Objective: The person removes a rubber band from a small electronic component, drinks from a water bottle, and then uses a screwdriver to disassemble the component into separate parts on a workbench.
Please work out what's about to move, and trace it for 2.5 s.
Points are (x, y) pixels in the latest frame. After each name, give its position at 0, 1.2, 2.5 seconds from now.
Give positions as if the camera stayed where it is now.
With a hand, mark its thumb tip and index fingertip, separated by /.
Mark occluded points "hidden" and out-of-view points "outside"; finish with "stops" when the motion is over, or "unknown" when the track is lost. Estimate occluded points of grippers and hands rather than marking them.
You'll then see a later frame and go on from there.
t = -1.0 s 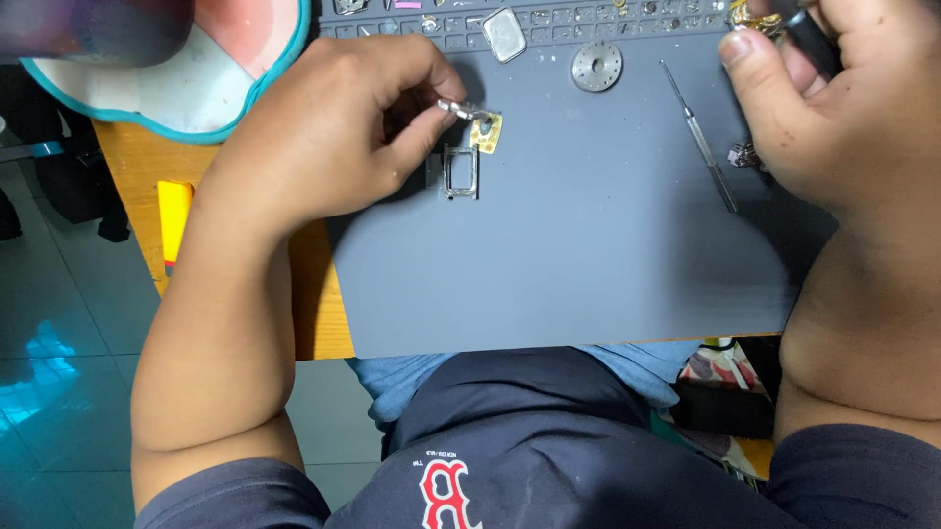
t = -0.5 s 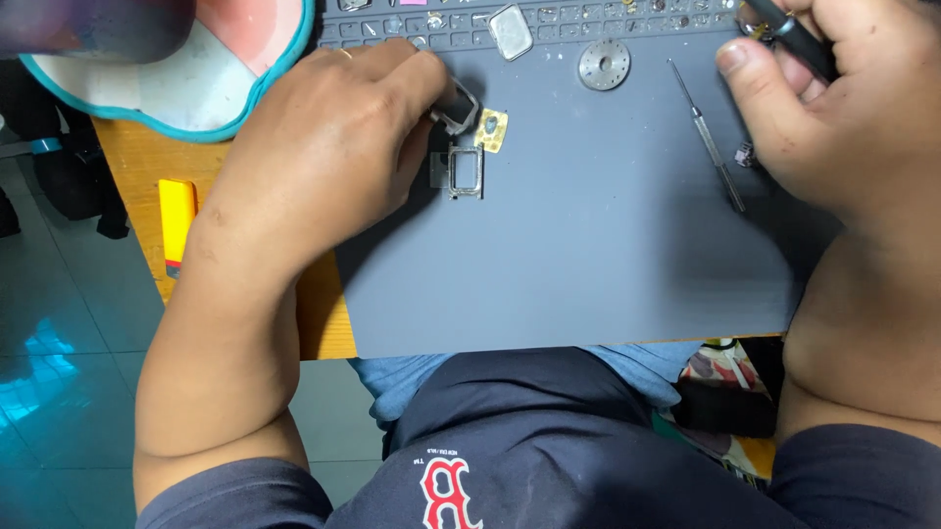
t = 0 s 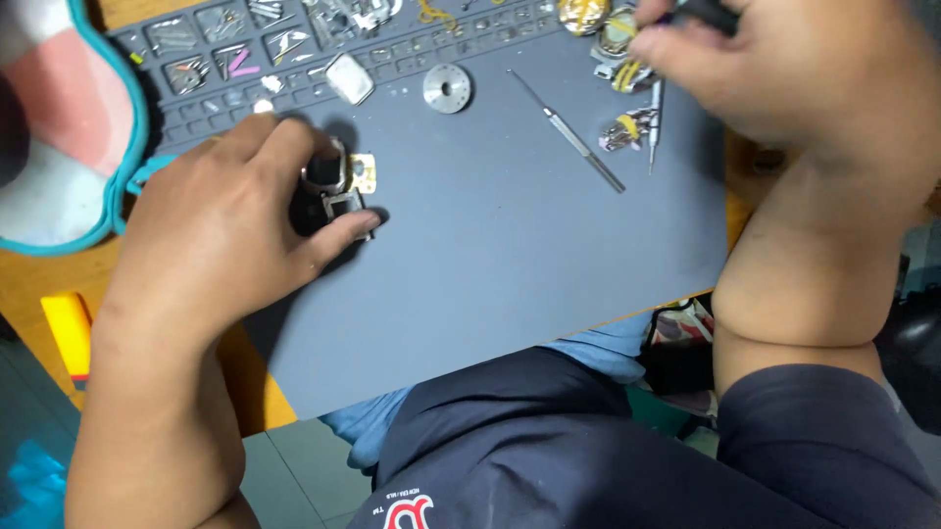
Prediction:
silver metal watch case: (329, 168) (323, 164) (326, 227)
black tweezers: (706, 13) outside (502, 202)
left hand: (367, 222)/(307, 163) (346, 212)/(301, 195) (312, 242)/(287, 273)
right hand: (659, 39)/(654, 32) (626, 54)/outside (566, 208)/(568, 121)

